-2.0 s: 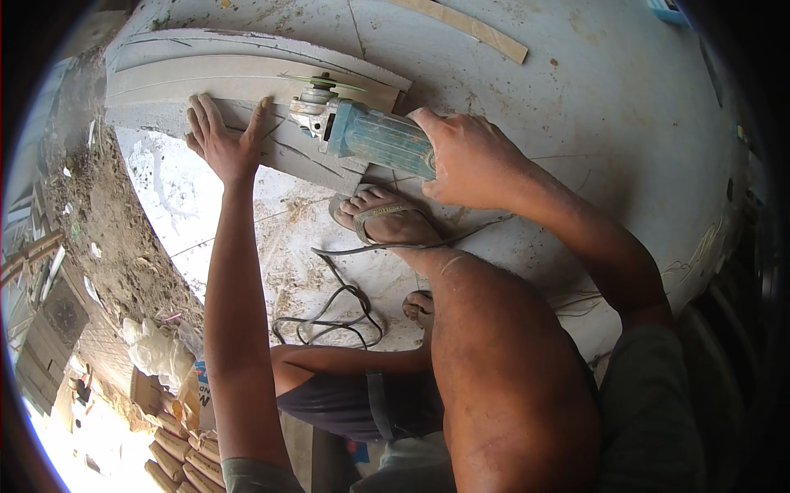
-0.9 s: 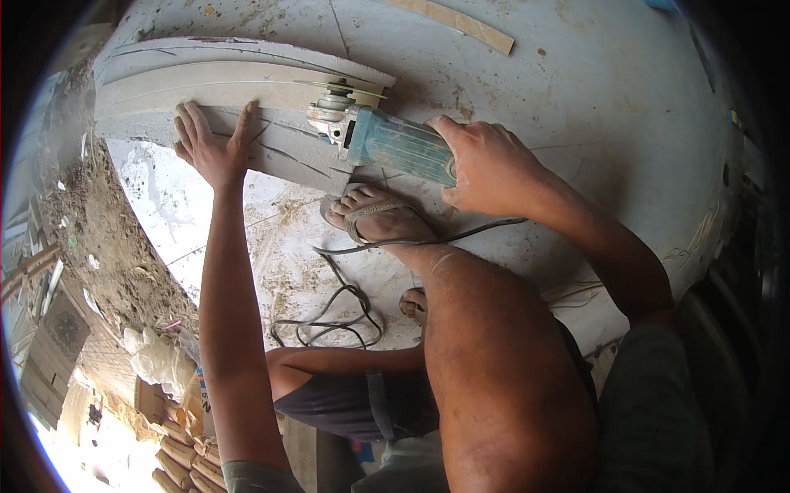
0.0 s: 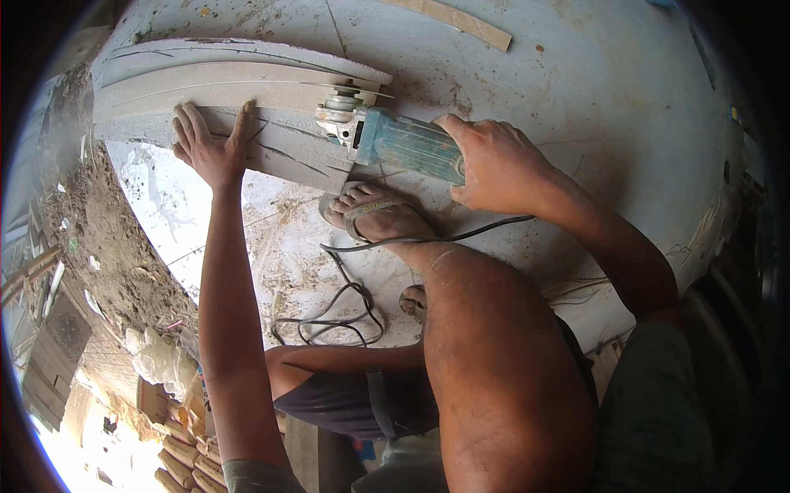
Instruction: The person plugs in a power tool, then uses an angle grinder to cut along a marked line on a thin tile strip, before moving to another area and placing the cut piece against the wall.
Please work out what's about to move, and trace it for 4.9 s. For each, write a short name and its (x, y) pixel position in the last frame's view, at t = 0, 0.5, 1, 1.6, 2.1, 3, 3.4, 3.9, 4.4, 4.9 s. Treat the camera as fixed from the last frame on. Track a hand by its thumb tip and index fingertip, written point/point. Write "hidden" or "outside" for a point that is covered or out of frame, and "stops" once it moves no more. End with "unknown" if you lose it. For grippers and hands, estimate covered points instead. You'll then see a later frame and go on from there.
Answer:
teal angle grinder: (390, 138) (396, 139) (379, 135) (326, 123) (274, 122) (204, 115) (172, 117) (134, 122) (110, 129) (99, 132)
right hand: (463, 183)/(454, 143) (469, 186)/(456, 130) (450, 186)/(437, 123) (399, 164)/(385, 105) (342, 153)/(331, 99) (257, 135)/(252, 83) (219, 133)/(215, 82) (175, 130)/(175, 98) (143, 140)/(144, 104) (127, 142)/(130, 109)

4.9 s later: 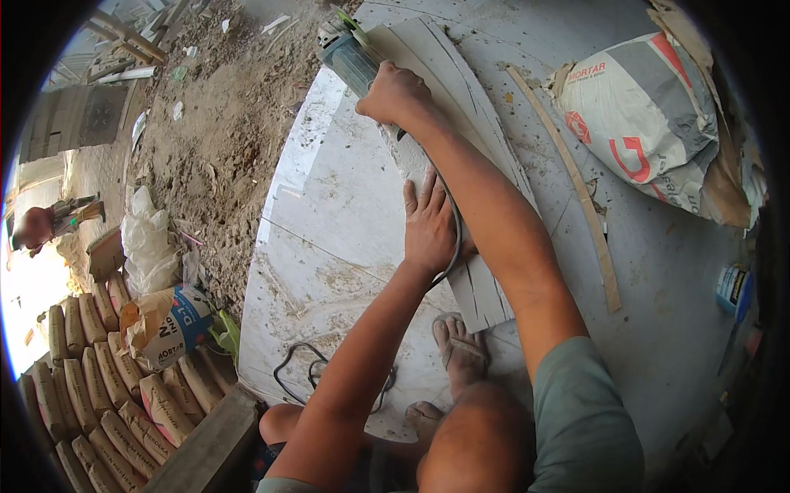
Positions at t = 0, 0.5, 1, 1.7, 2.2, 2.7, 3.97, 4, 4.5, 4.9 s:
teal angle grinder: (351, 60) (352, 61) (347, 58) (353, 60) (365, 77) (357, 66) (361, 68) (361, 68) (364, 71) (371, 79)
right hand: (363, 106)/(387, 80) (367, 105)/(389, 78) (366, 99)/(385, 74) (367, 104)/(391, 75) (380, 123)/(405, 94) (375, 109)/(396, 83) (379, 113)/(397, 90) (382, 113)/(398, 88) (382, 117)/(401, 93) (385, 126)/(411, 99)

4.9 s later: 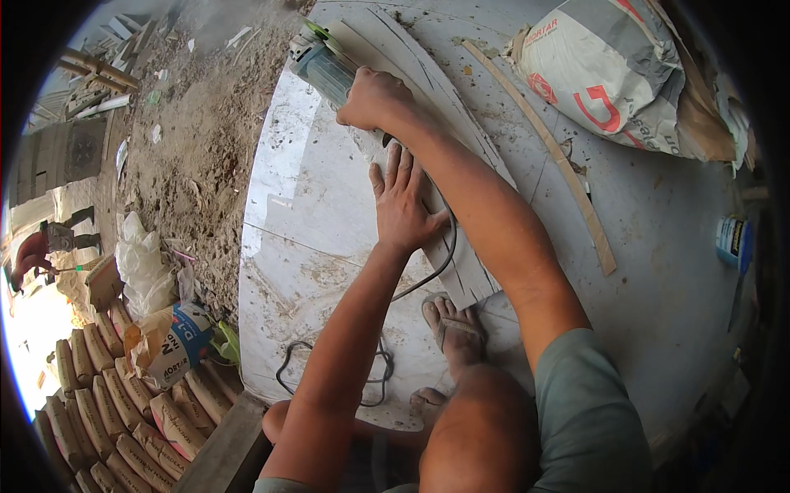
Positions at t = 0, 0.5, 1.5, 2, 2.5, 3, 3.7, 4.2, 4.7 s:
teal angle grinder: (326, 73) (323, 70) (329, 77) (344, 88) (332, 81) (340, 87) (352, 98) (348, 93) (362, 106)
right hand: (345, 115)/(368, 86) (342, 111)/(363, 84) (349, 118)/(370, 92) (363, 135)/(387, 103) (354, 123)/(374, 96) (357, 130)/(381, 101) (379, 144)/(398, 115) (368, 140)/(390, 111) (389, 156)/(409, 124)

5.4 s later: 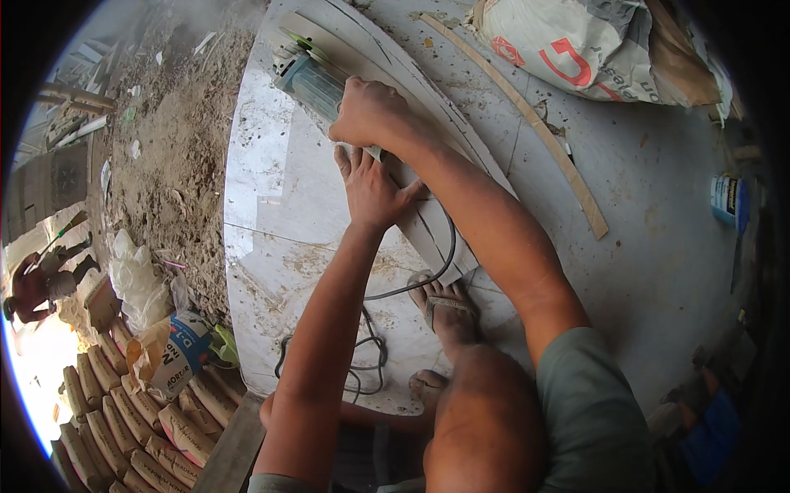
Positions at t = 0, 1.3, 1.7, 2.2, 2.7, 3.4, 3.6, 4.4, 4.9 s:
teal angle grinder: (315, 86) (340, 104) (323, 92) (327, 96) (333, 103) (351, 97) (352, 109) (348, 110) (357, 118)
left hand: (424, 181)/(391, 141) (417, 178)/(394, 142) (422, 178)/(387, 139) (418, 179)/(386, 141) (420, 176)/(388, 142) (432, 173)/(399, 128) (417, 173)/(398, 138) (413, 177)/(393, 138) (407, 172)/(397, 143)
right hand: (343, 129)/(363, 96) (368, 153)/(385, 115) (352, 139)/(373, 106) (355, 146)/(375, 110) (359, 150)/(381, 119) (378, 142)/(394, 97) (381, 155)/(400, 110) (375, 156)/(393, 123) (383, 165)/(405, 133)

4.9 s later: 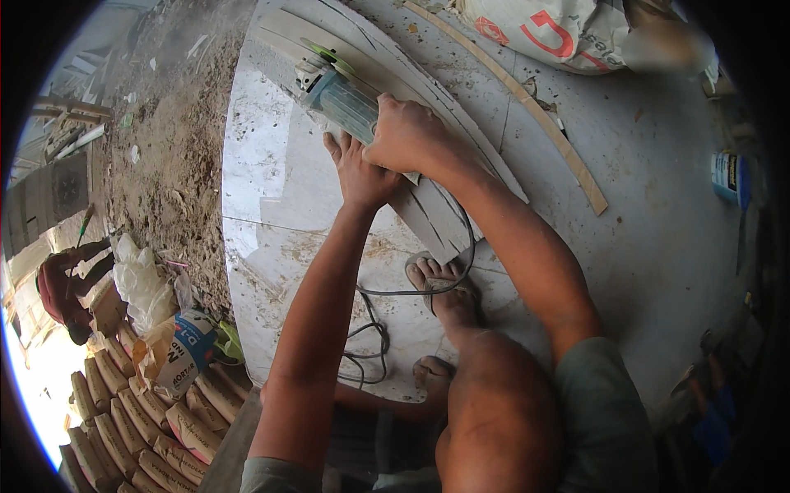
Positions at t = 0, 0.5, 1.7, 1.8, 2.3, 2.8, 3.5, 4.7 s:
teal angle grinder: (344, 102) (351, 108) (360, 116) (363, 118) (382, 133) (376, 122) (388, 115) (370, 124)
left hand: (398, 154)/(387, 127) (406, 154)/(382, 119) (402, 154)/(381, 119) (402, 153)/(380, 118) (400, 155)/(378, 117) (407, 155)/(385, 119) (427, 159)/(386, 112) (397, 153)/(374, 121)
right hand: (372, 146)/(393, 115) (385, 152)/(400, 116) (397, 157)/(409, 131) (401, 160)/(411, 132) (421, 183)/(432, 147) (416, 168)/(425, 142) (420, 159)/(426, 109) (408, 170)/(418, 145)

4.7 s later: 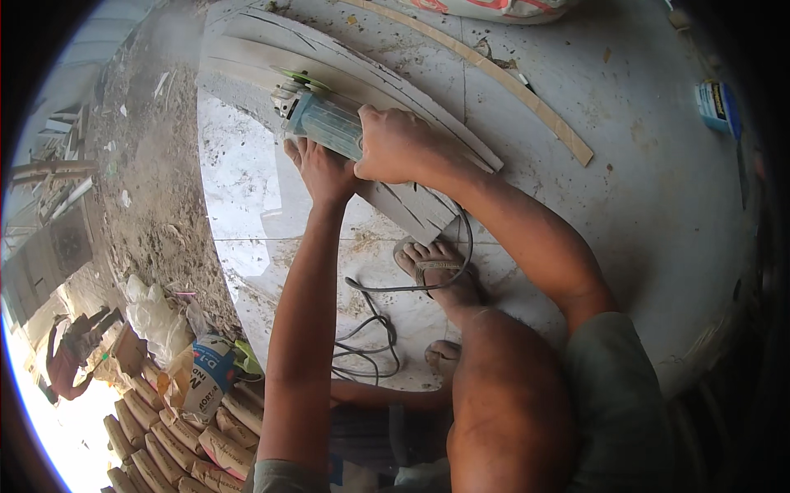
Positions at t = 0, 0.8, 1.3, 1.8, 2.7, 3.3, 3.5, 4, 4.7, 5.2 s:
teal angle grinder: (323, 122) (344, 130) (338, 128) (346, 132) (352, 135) (367, 143) (365, 143) (368, 145) (385, 155) (381, 151)
left hand: (362, 144)/(334, 118) (366, 148)/(333, 114) (366, 147)/(333, 115) (364, 147)/(331, 112) (364, 143)/(333, 109) (360, 145)/(336, 111) (361, 145)/(336, 109) (361, 144)/(332, 108) (367, 140)/(321, 102) unknown
right hand: (370, 159)/(377, 131) (394, 176)/(400, 138) (388, 171)/(392, 142) (396, 176)/(402, 143) (404, 177)/(409, 146) (419, 190)/(423, 153) (417, 189)/(420, 153) (419, 191)/(423, 154) (436, 207)/(440, 166) (435, 198)/(435, 168)

